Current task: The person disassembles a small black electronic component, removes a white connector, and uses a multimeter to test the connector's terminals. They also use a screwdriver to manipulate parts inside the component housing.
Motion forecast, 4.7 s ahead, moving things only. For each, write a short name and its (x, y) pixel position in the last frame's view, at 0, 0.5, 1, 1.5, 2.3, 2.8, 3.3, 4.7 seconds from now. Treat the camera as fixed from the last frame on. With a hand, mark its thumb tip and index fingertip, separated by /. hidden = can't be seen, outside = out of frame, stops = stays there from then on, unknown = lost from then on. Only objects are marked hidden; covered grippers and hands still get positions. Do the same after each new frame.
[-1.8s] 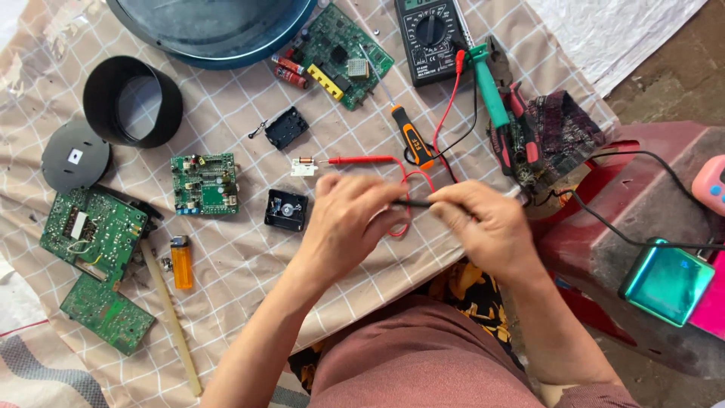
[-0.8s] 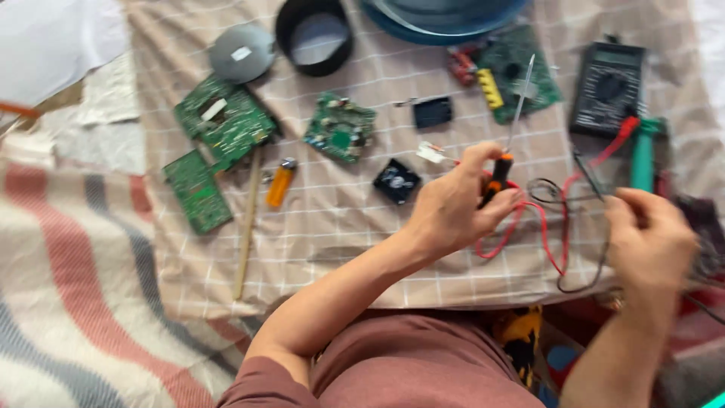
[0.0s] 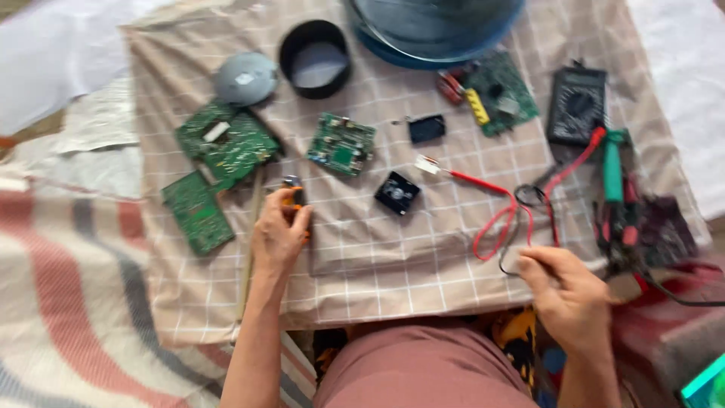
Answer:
orange and black screwdriver: (299, 202) (283, 180) stops
red multimeter probe: (476, 181) (476, 181) (476, 181) (476, 181) (483, 176) (495, 155) (475, 124) (483, 150)
small white connector with copper coil: (428, 164) (428, 164) (428, 164) (428, 164) (428, 164) (423, 152) (417, 148) (446, 167)
left hand: (306, 212)/(289, 191) (335, 205)/(324, 196) (364, 219)/(358, 207) (373, 227)/(365, 214) (442, 174)/(418, 137) (430, 166)/(423, 137) (427, 161)/(416, 137) (388, 144)/(389, 138)
right hand: (524, 267)/(525, 253) (435, 230)/(453, 204) (389, 211)/(405, 173) (427, 192)/(435, 172) (484, 185)/(487, 178) (528, 174)/(511, 153) (480, 138)/(487, 115) (515, 108)/(489, 134)

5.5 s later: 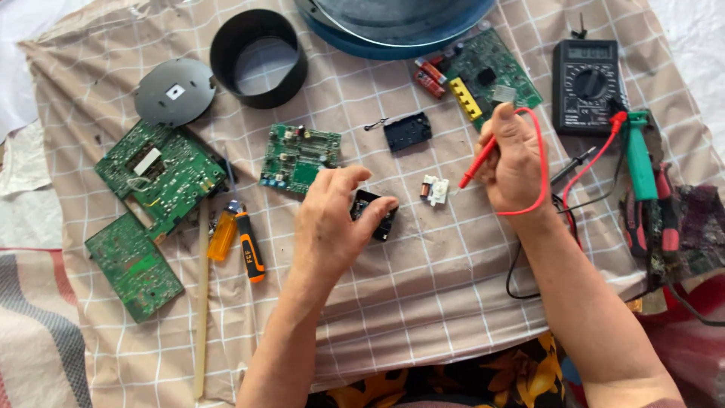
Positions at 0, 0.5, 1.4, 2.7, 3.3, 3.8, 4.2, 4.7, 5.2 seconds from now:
red multimeter probe: (479, 160) (489, 155) (490, 167) (483, 173) (485, 172) (484, 169) (473, 158) (499, 163) (492, 169)
small white connector with copper coil: (434, 190) (435, 196) (437, 205) (442, 214) (441, 211) (440, 209) (422, 202) (433, 209) (440, 209)
left hand: (393, 202)/(367, 174) (445, 209)/(449, 174) (413, 198)/(433, 176) (416, 197)/(445, 190) (415, 196)/(445, 187) (413, 193)/(445, 185) (399, 184)/(422, 179) (408, 198)/(437, 187) (417, 193)/(438, 183)
right hand: (511, 103)/(485, 140) (525, 97)/(496, 136) (551, 123)/(509, 145) (531, 120)/(500, 150) (531, 120)/(500, 152) (529, 119)/(498, 150) (498, 127)/(506, 113) (525, 117)/(496, 146) (538, 127)/(517, 127)

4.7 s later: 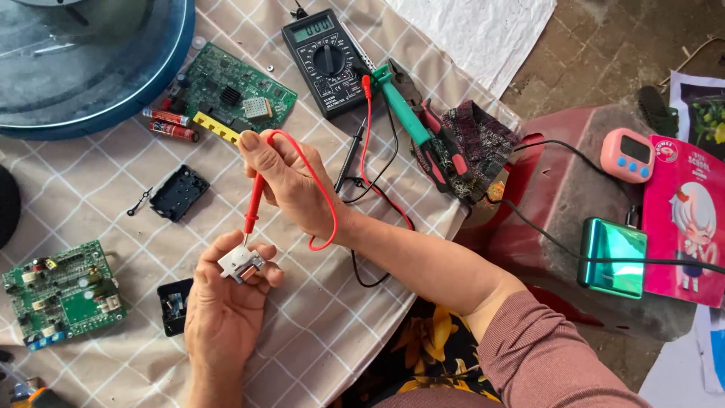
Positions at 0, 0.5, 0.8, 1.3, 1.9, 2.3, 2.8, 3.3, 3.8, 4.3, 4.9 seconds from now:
red multimeter probe: (256, 197) (273, 195) (280, 199) stops
small white connector with copper coil: (240, 264) (260, 251) (263, 252) (260, 257) (262, 255) (257, 253) (252, 254) (258, 251) (251, 253) stops
left hand: (204, 269)/(239, 236) (224, 252)/(252, 224) (231, 258)/(253, 222) (225, 258)/(257, 225) (224, 258)/(260, 227) (220, 258)/(250, 225) (212, 259)/(247, 224) (229, 261)/(250, 235) (228, 264)/(240, 237) (220, 264)/(237, 226) (220, 262)/(237, 223)
right hand: (251, 142)/(255, 176) (284, 140)/(272, 145) (287, 137)/(283, 172) (279, 140)/(279, 174) (279, 140)/(280, 176) (282, 140)/(281, 175) (281, 141)/(280, 176) (285, 138)/(283, 175) (288, 137)/(284, 173) (285, 138)/(283, 173) (283, 139)/(283, 173)

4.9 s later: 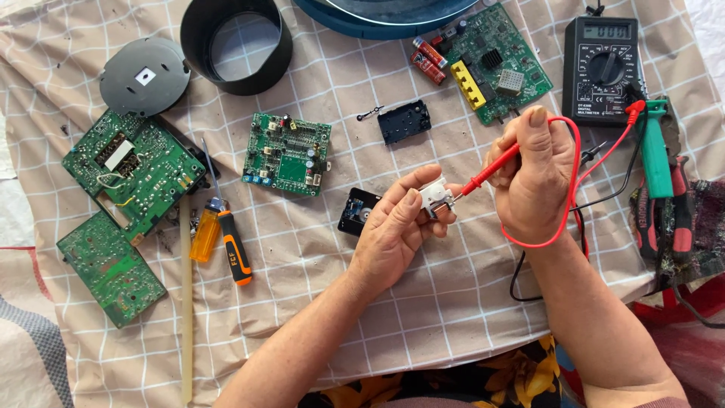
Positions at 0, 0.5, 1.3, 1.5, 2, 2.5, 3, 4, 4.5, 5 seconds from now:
red multimeter probe: (491, 169) (491, 169) (493, 167) (491, 167) (494, 166) (484, 173) (475, 175) (487, 167) stops
right hand: (543, 110)/(510, 143) (545, 108)/(510, 142) (549, 108)/(513, 143) (548, 109)/(512, 142) (548, 109)/(511, 144) (534, 117)/(499, 148) (521, 120)/(490, 149) (542, 106)/(509, 142) (534, 109)/(503, 144) (533, 110)/(505, 146)

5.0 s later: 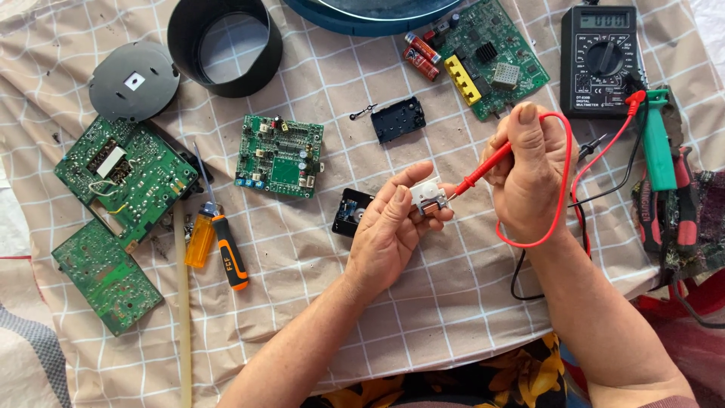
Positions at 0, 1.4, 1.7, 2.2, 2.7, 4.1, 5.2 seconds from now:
red multimeter probe: (484, 168) (472, 168) (469, 168) (482, 161) (482, 162) (487, 166) (484, 169)
right hand: (532, 107)/(504, 144) (520, 112)/(489, 143) (516, 114)/(488, 144) (538, 106)/(504, 140) (537, 106)/(502, 140) (539, 106)/(508, 142) (536, 107)/(506, 144)

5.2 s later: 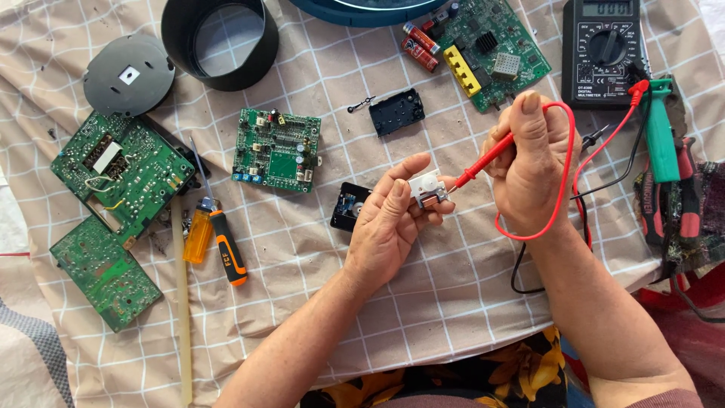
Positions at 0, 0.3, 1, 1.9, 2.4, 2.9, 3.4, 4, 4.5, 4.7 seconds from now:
red multimeter probe: (485, 161) (483, 162) (483, 158) (482, 163) (483, 161) (471, 163) (473, 161) (496, 90) (610, 99) (595, 135)
small white connector with copper coil: (428, 188) (428, 189) (427, 188) (427, 189) (428, 190) (432, 190) (432, 191) (449, 194) (455, 206) (462, 218)
left hand: (398, 182)/(422, 155) (398, 182)/(422, 155) (397, 183)/(421, 156) (398, 182)/(422, 155) (400, 184)/(421, 156) (404, 186)/(422, 156) (406, 187)/(423, 155) (432, 199)/(440, 158) (439, 207)/(445, 174) (453, 223)/(455, 188)
right hand: (538, 95)/(508, 135) (535, 97)/(505, 136) (537, 97)/(504, 134) (531, 98)/(504, 136) (537, 99)/(503, 135) (523, 105)/(489, 138) (525, 103)/(491, 134) (523, 90)/(518, 97) (593, 112)/(597, 98) (603, 172)/(586, 143)

